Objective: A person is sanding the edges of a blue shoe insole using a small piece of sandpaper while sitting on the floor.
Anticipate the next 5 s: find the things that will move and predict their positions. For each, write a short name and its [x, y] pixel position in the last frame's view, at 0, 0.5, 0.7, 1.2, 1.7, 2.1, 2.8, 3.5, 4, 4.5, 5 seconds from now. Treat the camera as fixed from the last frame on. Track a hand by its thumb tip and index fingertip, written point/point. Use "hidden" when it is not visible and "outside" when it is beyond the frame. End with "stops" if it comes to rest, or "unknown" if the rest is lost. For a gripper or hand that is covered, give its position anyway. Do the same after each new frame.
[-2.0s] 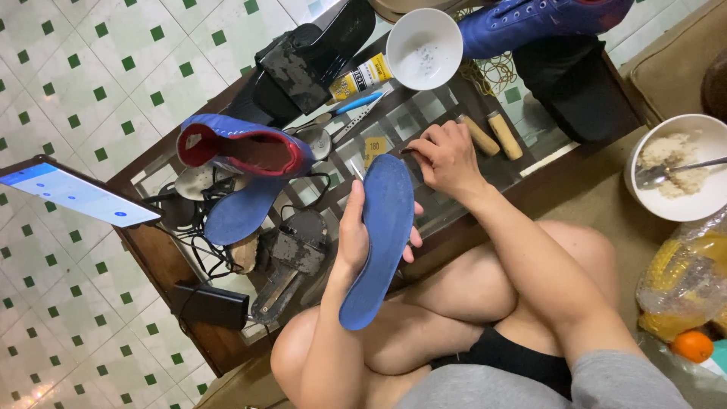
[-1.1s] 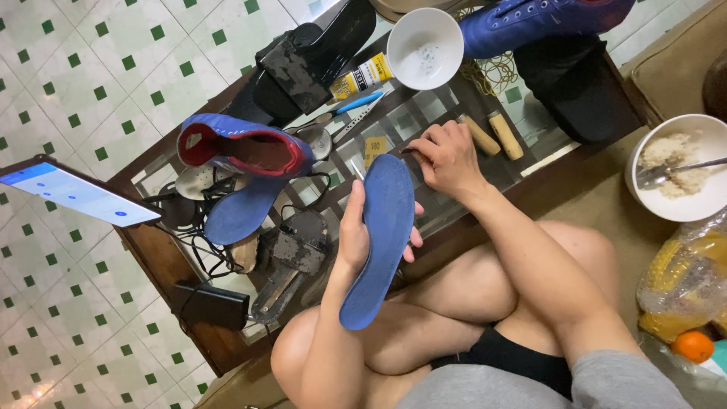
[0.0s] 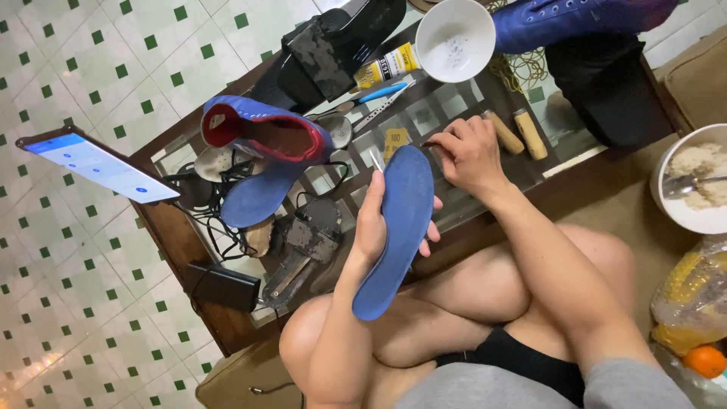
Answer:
blue shoe insole: [401, 233] [403, 230] [405, 232] [410, 236] [409, 237] [413, 242] [405, 237] [410, 231] [440, 187] stops
small reddish-brown sandpaper piece: [428, 145] [432, 139] [424, 170] [438, 160] [428, 180] [435, 153] [430, 182] [423, 188] [457, 160] stops
left hand: [366, 166]/[434, 196] [372, 165]/[436, 192] [375, 167]/[434, 185] [388, 170]/[441, 193] [385, 171]/[442, 187] [393, 170]/[453, 208] [385, 170]/[436, 183] [408, 163]/[408, 150] [183, 226]/[140, 217] [202, 226]/[165, 201] [205, 217]/[159, 195]
right hand: [434, 145]/[434, 144] [439, 140]/[437, 133] [430, 160]/[429, 167] [450, 136]/[440, 151] [448, 209]/[427, 173] [455, 134]/[440, 147] [418, 176]/[426, 171] [427, 194]/[425, 195] [451, 144]/[452, 149] stops

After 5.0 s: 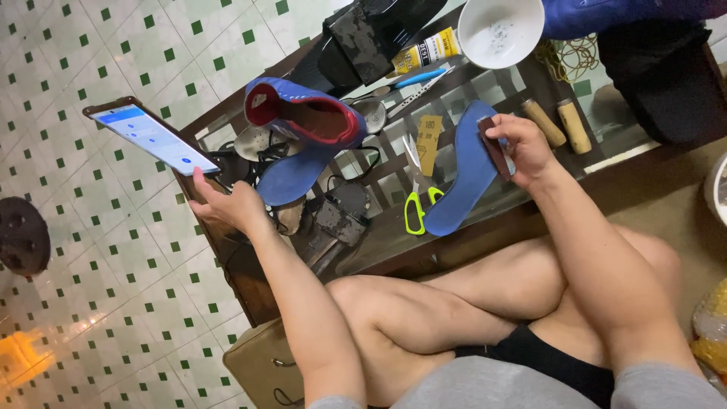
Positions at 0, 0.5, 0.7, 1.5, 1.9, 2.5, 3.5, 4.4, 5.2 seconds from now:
blue shoe insole: [471, 172] [474, 170] [475, 170] [475, 171] [475, 171] [474, 171] [473, 172] [467, 173] [459, 210]
left hand: [237, 191]/[196, 166] [229, 187]/[177, 166] [225, 186]/[170, 165] [232, 179]/[185, 161] [227, 180]/[168, 165] [230, 179]/[177, 158] [223, 176]/[168, 151] [378, 167]/[382, 140] [429, 169]/[487, 220]

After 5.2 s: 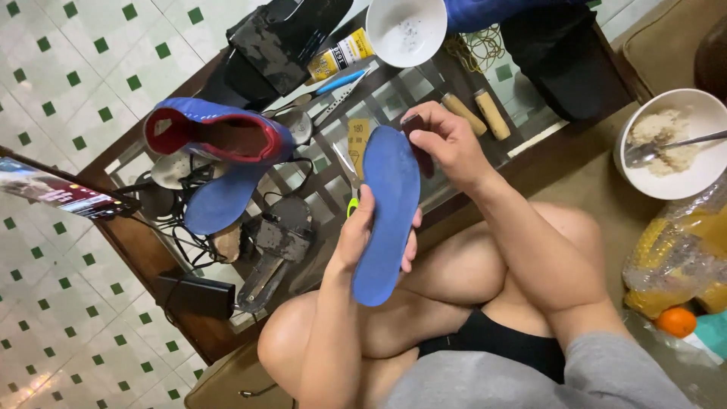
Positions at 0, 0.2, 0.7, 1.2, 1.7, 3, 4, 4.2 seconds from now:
blue shoe insole: [390, 216] [377, 215] [373, 215] [370, 217] [375, 223] [388, 226] [398, 231] [400, 233]
small reddish-brown sandpaper piece: [418, 139] [401, 159] [384, 196] [377, 219] [382, 202] [392, 183] [409, 169] [413, 163]
left hand: [353, 181]/[417, 221] [342, 173]/[405, 219] [352, 179]/[394, 194] [353, 172]/[398, 197] [361, 179]/[395, 211] [374, 186]/[402, 221] [394, 191]/[411, 227] [391, 192]/[410, 227]
right hand: [414, 134]/[414, 134] [399, 153]/[394, 161] [370, 193]/[386, 187] [375, 237]/[377, 208] [379, 203]/[385, 194] [382, 175]/[393, 179] [398, 161]/[411, 167] [397, 151]/[412, 158]

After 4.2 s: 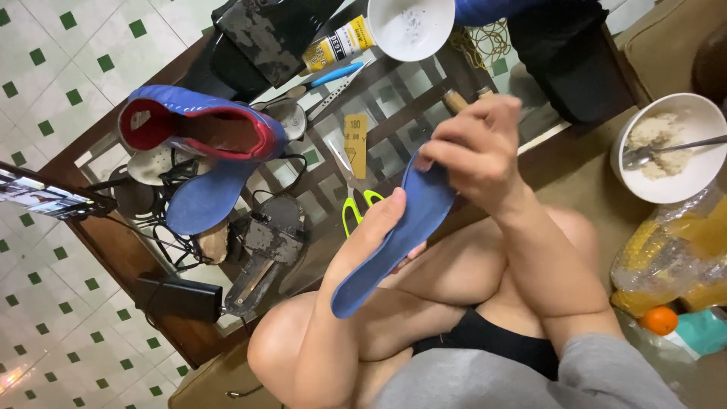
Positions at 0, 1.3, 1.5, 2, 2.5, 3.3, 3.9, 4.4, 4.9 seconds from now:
blue shoe insole: [404, 234] [395, 231] [395, 227] [391, 239] [389, 247] [392, 245] stops
small reddish-brown sandpaper piece: [424, 162] [406, 192] [413, 182] [385, 213] [411, 186] [418, 168] [411, 181] [422, 173] [410, 181]
left hand: [397, 192]/[415, 228] [386, 188]/[406, 220] [393, 188]/[417, 214] [371, 179]/[417, 171] [366, 171]/[435, 184] [377, 179]/[433, 198] [384, 186]/[425, 214] [390, 186]/[430, 221] [389, 191]/[420, 219]
right hand: [408, 150]/[422, 157] [393, 189]/[406, 189] [405, 167]/[415, 176] [421, 240]/[382, 203] [428, 226]/[411, 180] [416, 176]/[416, 163] [413, 171]/[410, 176] [417, 202]/[421, 166] [402, 189]/[413, 175]

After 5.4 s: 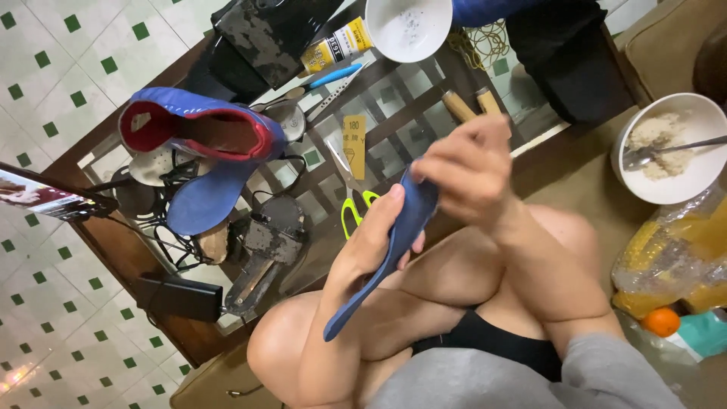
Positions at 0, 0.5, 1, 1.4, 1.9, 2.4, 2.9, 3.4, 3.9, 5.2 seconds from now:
blue shoe insole: [398, 244] [383, 237] [371, 221] [368, 222] [372, 228] [373, 228] [375, 231] [366, 227] stops
small reddish-brown sandpaper piece: [416, 175] [434, 124] [446, 94] [382, 184] [397, 177] [393, 187] [428, 132] [384, 215] [381, 219] [389, 216]
left hand: [394, 188]/[422, 224] [367, 170]/[426, 205] [343, 152]/[404, 158] [340, 155]/[393, 154] [351, 155]/[401, 164] [358, 160]/[406, 168] [356, 159]/[405, 182] [356, 158]/[399, 172] [356, 156]/[383, 172] [360, 160]/[392, 170]
right hand: [414, 174]/[411, 176] [437, 110]/[431, 123] [442, 97]/[430, 89] [405, 213]/[385, 174] [402, 180]/[402, 169] [415, 224]/[401, 176] [436, 109]/[433, 124] [372, 210]/[379, 204] [363, 242]/[373, 240] [386, 219]/[390, 208]

